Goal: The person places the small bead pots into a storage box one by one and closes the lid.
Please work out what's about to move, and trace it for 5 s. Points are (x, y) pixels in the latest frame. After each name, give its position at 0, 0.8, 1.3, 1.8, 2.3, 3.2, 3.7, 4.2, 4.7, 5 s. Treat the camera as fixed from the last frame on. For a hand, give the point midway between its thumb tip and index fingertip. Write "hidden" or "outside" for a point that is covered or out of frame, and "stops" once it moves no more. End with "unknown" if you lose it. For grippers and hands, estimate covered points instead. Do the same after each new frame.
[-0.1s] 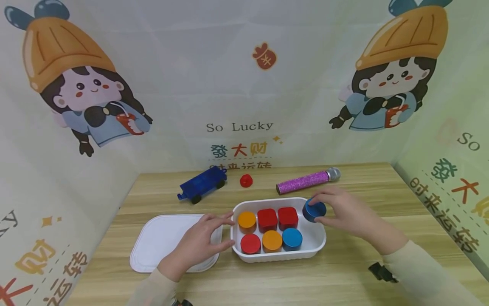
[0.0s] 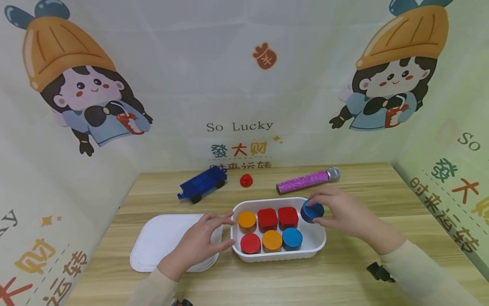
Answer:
round blue bead pot: (312, 212) (308, 226) stops
white plastic box lid: (174, 241) (174, 241) (174, 241) (174, 241) (174, 241) (174, 241) (178, 242) (178, 239) (173, 234) (176, 220)
right hand: (301, 211) (296, 224) (295, 226) (302, 217) (307, 217) stops

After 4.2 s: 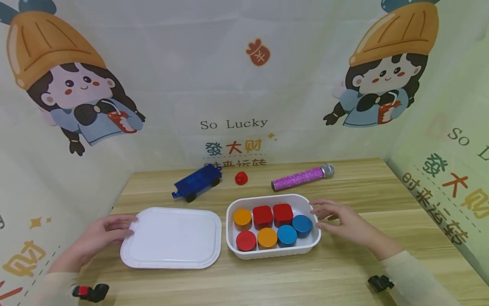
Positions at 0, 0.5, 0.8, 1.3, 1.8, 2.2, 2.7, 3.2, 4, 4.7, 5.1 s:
white plastic box lid: (172, 238) (167, 233) (169, 220) (204, 204) (242, 210) (250, 212) (255, 218) (260, 219) (264, 208) (268, 207) (272, 215)
left hand: (138, 220) (132, 216) (130, 210) (160, 200) (194, 202) (201, 204) (205, 207) (206, 210) (208, 209) (213, 206) (220, 213)
right hand: (302, 213) (302, 213) (302, 213) (301, 214) (301, 213) (298, 211) (294, 207) (299, 207) (306, 205) (309, 199) (304, 203)

